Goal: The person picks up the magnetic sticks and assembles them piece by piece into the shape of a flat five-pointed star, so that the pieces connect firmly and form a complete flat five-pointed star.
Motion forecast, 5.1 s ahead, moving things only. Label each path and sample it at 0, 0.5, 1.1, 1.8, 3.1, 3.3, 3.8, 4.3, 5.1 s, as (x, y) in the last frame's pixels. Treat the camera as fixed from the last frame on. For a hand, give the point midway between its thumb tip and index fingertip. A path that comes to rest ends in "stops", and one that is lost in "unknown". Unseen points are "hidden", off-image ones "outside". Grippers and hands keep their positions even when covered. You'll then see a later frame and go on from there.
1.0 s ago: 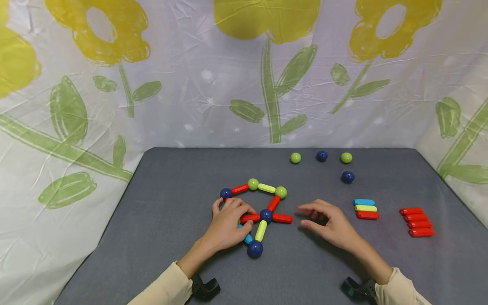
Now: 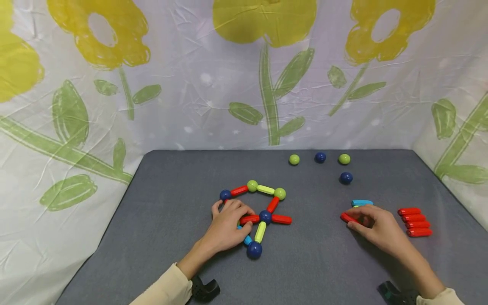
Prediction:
magnetic stick and ball star assembly: (252, 213) (252, 213) (252, 213) (249, 213) (246, 213) (246, 213) (245, 214) (246, 213) (241, 213)
red magnetic stick: (350, 219) (323, 216) (291, 206) (284, 205) (278, 205) (279, 205) (280, 208) (279, 208) (274, 210)
dark blue magnetic ball: (346, 178) (346, 178) (346, 178) (346, 178) (346, 178) (346, 178) (341, 181) (337, 183) (293, 216)
right hand: (340, 218) (312, 216) (282, 207) (280, 202) (271, 221) (270, 217) (313, 179) (326, 181) (286, 217)

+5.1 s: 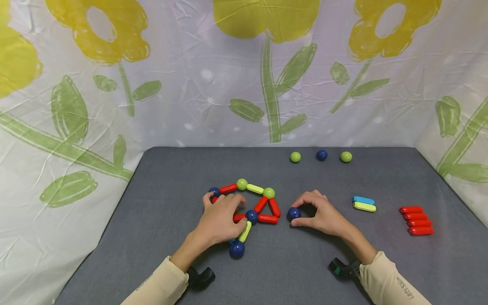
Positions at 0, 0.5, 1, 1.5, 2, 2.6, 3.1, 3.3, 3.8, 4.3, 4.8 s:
red magnetic stick: (274, 208) (273, 209) (270, 214) (270, 215) (276, 229) (273, 227) (260, 231) (260, 231) (254, 234) stops
dark blue magnetic ball: (294, 214) (284, 222) (279, 228) (278, 230) (276, 246) (270, 245) (247, 245) (246, 244) (240, 247) stops
left hand: (241, 212) (254, 218) (253, 224) (252, 226) (251, 232) (248, 227) (240, 208) (246, 210) (248, 218) stops
right hand: (286, 215) (276, 224) (270, 229) (271, 213) (268, 227) (272, 212) (269, 217) (269, 219) (267, 222) (269, 218) (319, 195)

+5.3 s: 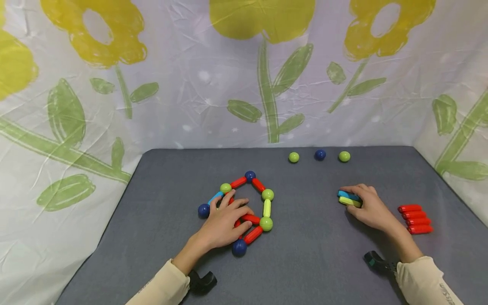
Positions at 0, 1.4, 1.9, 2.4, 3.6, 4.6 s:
yellow-green magnetic stick: (349, 202) (301, 200) (282, 218) (280, 220) hidden (282, 224)
light blue magnetic stick: (348, 195) (308, 185) (308, 185) (308, 185) (289, 203) (283, 209)
right hand: (335, 196) (292, 200) (274, 218) (280, 202) stops

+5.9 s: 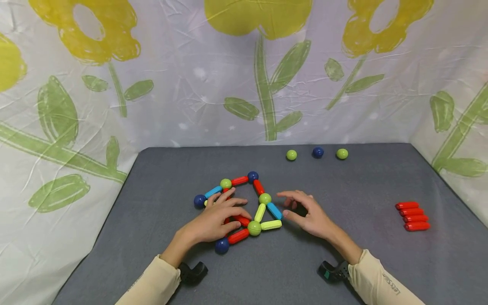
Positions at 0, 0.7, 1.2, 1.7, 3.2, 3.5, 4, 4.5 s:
yellow-green magnetic stick: (271, 225) (270, 225) (270, 225) (270, 225) (266, 225) (265, 225) (262, 225) (261, 224)
green magnetic ball: (342, 154) (342, 154) (341, 154) (341, 156) (326, 170) (313, 179) (287, 200) (281, 218)
left hand: (240, 221) (239, 221) (238, 221) (238, 221) (255, 226) (255, 226) (253, 227) (251, 225)
right hand: (275, 203) (333, 161) (333, 150) (332, 153) (317, 168) (304, 179) (280, 200) (275, 219)

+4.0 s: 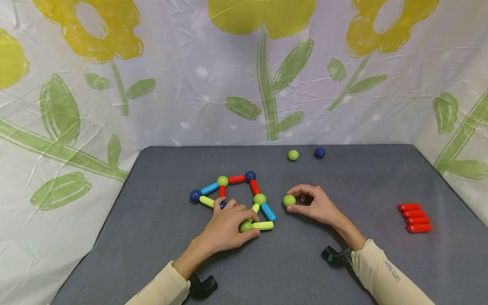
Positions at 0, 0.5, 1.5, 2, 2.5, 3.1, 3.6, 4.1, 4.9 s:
magnetic stick and ball star assembly: (233, 207) (232, 206) (233, 206) (233, 206) (248, 206) (248, 204) (245, 204) stops
yellow-green magnetic stick: (263, 225) (262, 224) (261, 224) (262, 225) (258, 233) (256, 230) (248, 232) (249, 234) (245, 237)
light blue magnetic stick: (268, 212) (266, 210) (267, 210) (267, 212) (270, 223) (270, 223) (264, 226) (263, 226) (260, 230)
green magnetic ball: (289, 201) (283, 219) (278, 222) (279, 224) (273, 242) (270, 240) (261, 245) (261, 245) (256, 248)
left hand: (254, 227) (252, 225) (253, 224) (254, 224) (249, 229) (247, 227) (237, 227) (248, 217) (246, 217)
right hand: (282, 201) (276, 220) (271, 223) (271, 220) (270, 211) (263, 225) (272, 200) (266, 209) (271, 205)

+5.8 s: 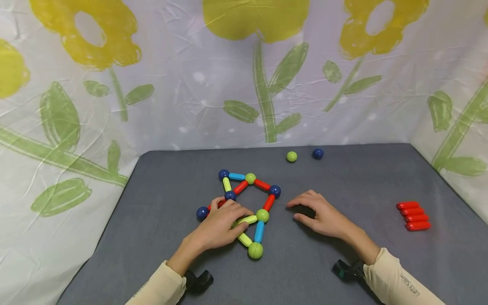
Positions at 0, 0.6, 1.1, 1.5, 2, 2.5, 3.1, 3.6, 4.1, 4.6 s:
bunch of red magnetic sticks: (413, 216) (413, 216) (413, 216) (412, 216) (375, 203) (320, 187) (313, 182) stops
red magnetic stick: (418, 226) (418, 226) (418, 226) (415, 225) (377, 212) (321, 195) (313, 191) (306, 196) (294, 206) (283, 214)
right hand: (285, 211) (352, 206) (394, 212) (401, 216) (362, 204) (312, 188) (306, 189) (299, 197) (287, 208) (275, 216)

